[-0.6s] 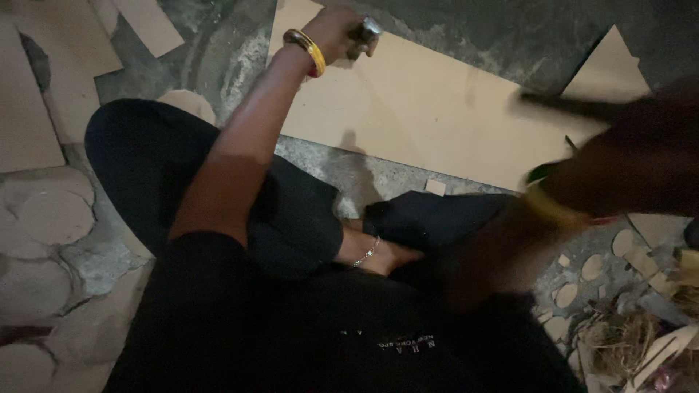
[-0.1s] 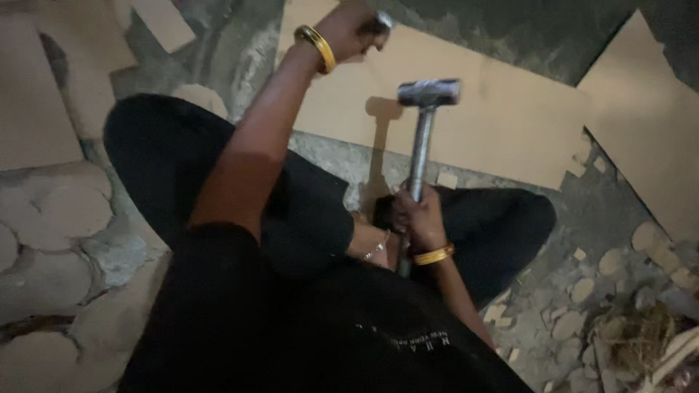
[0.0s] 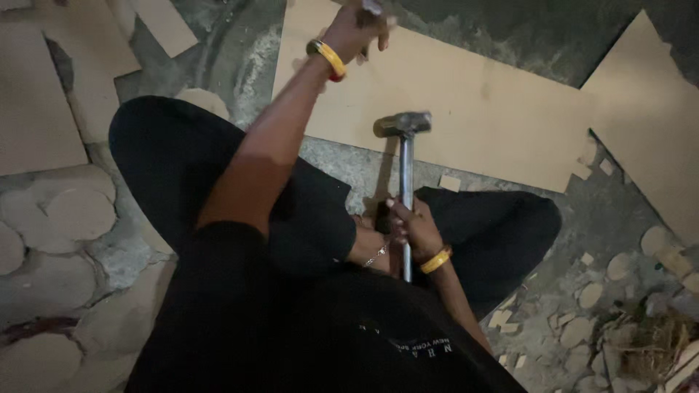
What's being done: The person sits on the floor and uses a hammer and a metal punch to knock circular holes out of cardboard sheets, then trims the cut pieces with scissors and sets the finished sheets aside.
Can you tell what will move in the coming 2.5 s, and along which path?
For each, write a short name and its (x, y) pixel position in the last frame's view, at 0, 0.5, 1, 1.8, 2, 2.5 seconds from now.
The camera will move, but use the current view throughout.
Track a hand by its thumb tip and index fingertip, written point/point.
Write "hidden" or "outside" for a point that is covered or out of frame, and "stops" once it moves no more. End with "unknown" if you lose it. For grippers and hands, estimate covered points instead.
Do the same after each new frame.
steel hammer: (406, 175) (404, 175) (661, 96) (411, 186) (411, 185) hidden
metal punch: (368, 15) (356, 46) (394, 45) (366, 59) (370, 62) (397, 59)
left hand: (389, 21)/(380, 35) outside/(347, 16) (421, 43)/(398, 42) outside/(356, 31) (389, 11)/(377, 34) (423, 60)/(399, 62)
right hand: (393, 203)/(401, 207) (400, 186)/(395, 190) (679, 133)/(682, 129) (398, 197)/(404, 205) (399, 196)/(405, 203) (689, 162)/(678, 167)

